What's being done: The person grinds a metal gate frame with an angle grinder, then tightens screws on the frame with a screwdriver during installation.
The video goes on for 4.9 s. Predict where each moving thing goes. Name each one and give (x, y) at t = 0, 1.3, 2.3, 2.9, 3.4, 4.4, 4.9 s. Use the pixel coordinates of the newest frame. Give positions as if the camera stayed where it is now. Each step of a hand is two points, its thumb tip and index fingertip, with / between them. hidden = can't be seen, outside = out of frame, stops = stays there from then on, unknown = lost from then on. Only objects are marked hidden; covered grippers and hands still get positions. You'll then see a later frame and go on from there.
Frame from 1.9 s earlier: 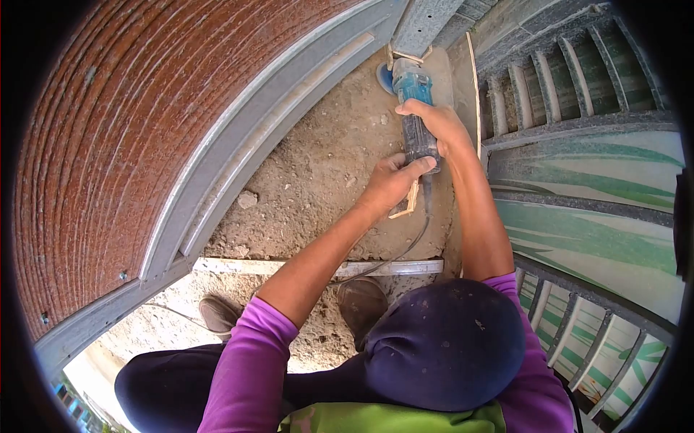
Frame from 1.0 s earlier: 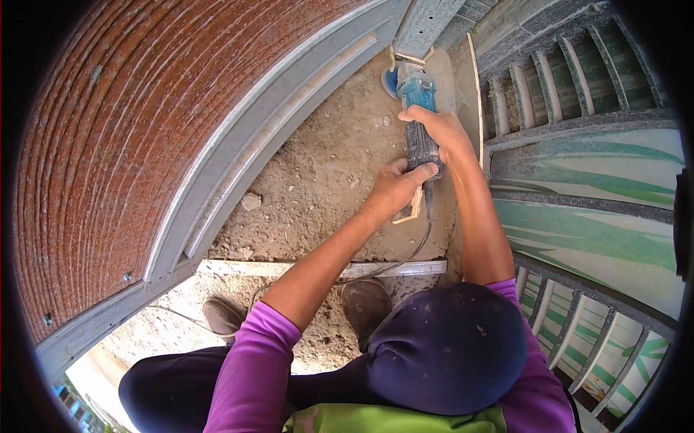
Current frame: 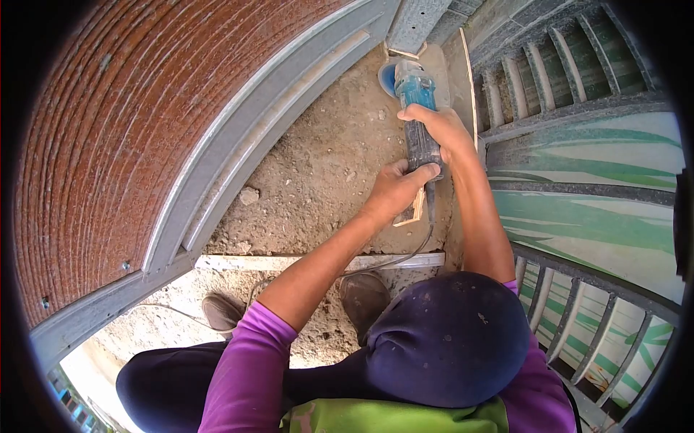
teal and black angle grinder: (419, 117) (427, 115) (418, 104) (416, 102) (415, 102) (406, 103) (407, 102)
wooden-handled paintbrush: (415, 209) (421, 203) (410, 187) (408, 185) (408, 186) (397, 185) (397, 182)
left hand: (435, 170)/(430, 175) (440, 164)/(434, 172) (432, 148)/(427, 158) (429, 146)/(425, 155) (429, 145)/(423, 155) (416, 147)/(413, 154) (418, 144)/(414, 153)
right hand: (406, 112)/(412, 120) (414, 109)/(419, 117) (403, 99)/(409, 106) (401, 98)/(406, 104) (401, 96)/(406, 102) (391, 96)/(397, 103) (392, 94)/(398, 100)

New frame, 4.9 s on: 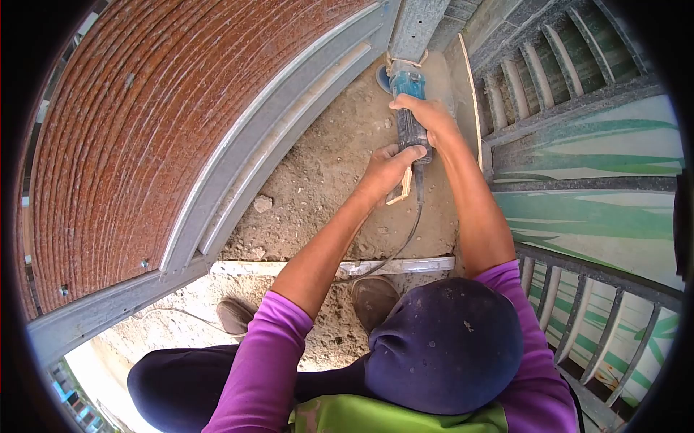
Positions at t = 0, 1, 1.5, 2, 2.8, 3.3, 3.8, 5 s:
teal and black angle grinder: (410, 109) (439, 145) (483, 314) hidden hidden hidden hidden hidden
wooden-handled paintbrush: (403, 187) (391, 281) outside hidden hidden hidden hidden hidden
left hand: (422, 149)/(419, 159) (454, 237)/(441, 228) outside unknown
right hand: (395, 103)/(401, 108) (425, 153)/(428, 164) (597, 236)/(460, 275) unknown

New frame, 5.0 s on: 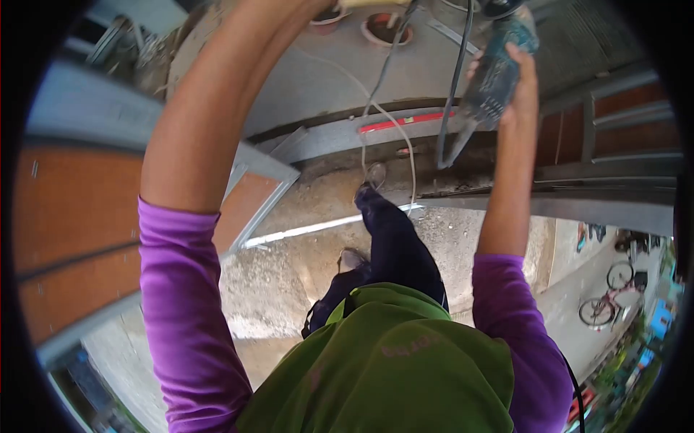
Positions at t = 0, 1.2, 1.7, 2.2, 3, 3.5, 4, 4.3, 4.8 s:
teal and black angle grinder: hidden (460, 14) outside hidden hidden hidden outside outside outside
wooden-handled paintbrush: hidden outside (348, 4) outside outside hidden hidden hidden outside
white extension socket with cord: hidden hidden hidden hidden hidden (260, 43) (226, 19) (222, 36) (222, 36)

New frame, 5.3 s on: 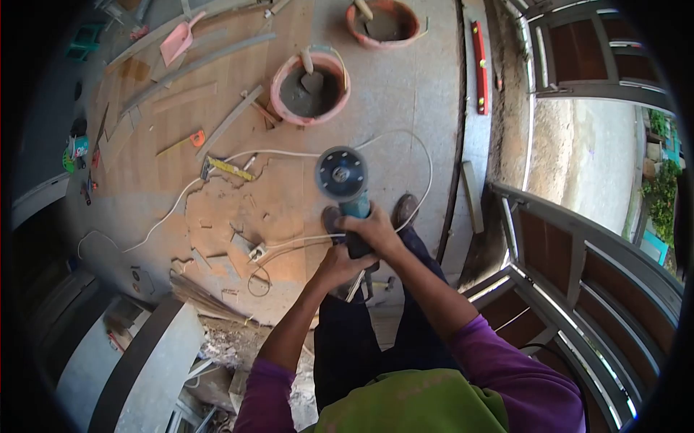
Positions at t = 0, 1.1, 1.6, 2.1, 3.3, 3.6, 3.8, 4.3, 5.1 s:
teal and black angle grinder: (354, 208) (351, 182) (356, 183) (366, 183) (366, 183) (366, 183) (366, 183) hidden hidden
wooden-handled paintbrush: (354, 287) (303, 237) (242, 317) hidden hidden hidden hidden hidden hidden
left hand: (376, 258)/(363, 254) (301, 221)/(303, 228) (242, 328)/(232, 329) (291, 307)/(288, 304) (363, 275)/(353, 274) (372, 269)/(358, 268) (382, 265)/(367, 264) (401, 223)/(387, 224) (416, 57)/(406, 69)
right hand: (344, 221)/(353, 210) (349, 187)/(351, 185) (354, 189)/(365, 183) (413, 224)/(420, 215) (516, 251)/(512, 253) (522, 251)/(517, 253) (525, 253)/(521, 255) (540, 243)/(534, 244) (563, 126)/(556, 129)

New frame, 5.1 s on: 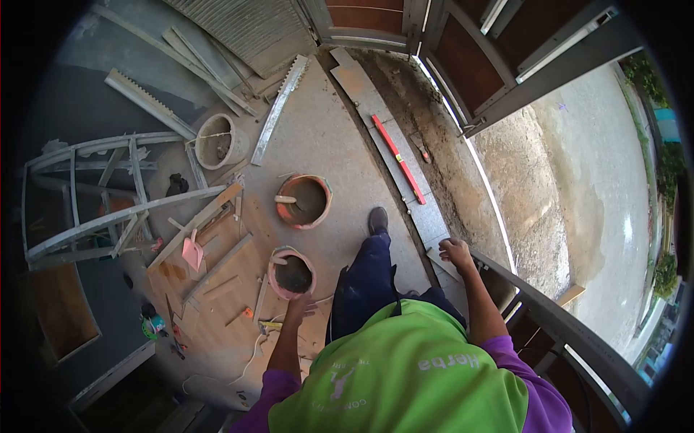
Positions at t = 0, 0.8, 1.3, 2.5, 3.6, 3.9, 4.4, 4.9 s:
left hand: (309, 293)/(312, 296) (305, 229)/(307, 233) (326, 195)/(326, 197) (500, 115)/(491, 109) (427, 152)/(423, 154) (415, 134)/(414, 139) (424, 149)/(424, 155) (421, 146)/(420, 153)
right hand: (443, 244)/(441, 247) (496, 218)/(492, 220) (532, 122)/(539, 126) (495, 124)/(490, 130) (471, 124)/(468, 128) (454, 132)/(454, 140) (466, 126)/(462, 129) (465, 129)/(463, 132)

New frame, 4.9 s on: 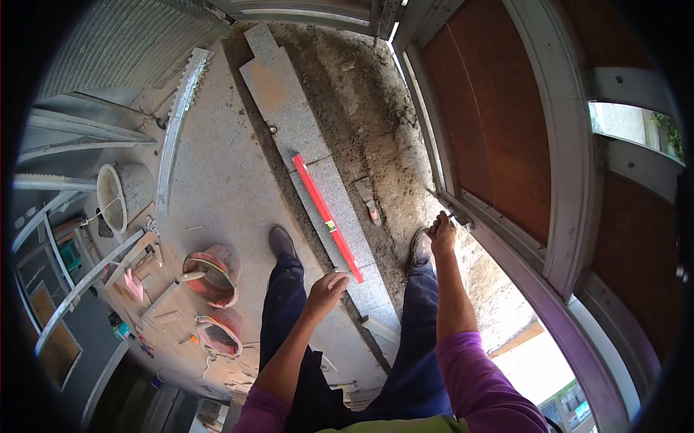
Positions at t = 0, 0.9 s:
left hand: (345, 279)/(346, 276) (364, 108)/(366, 116)

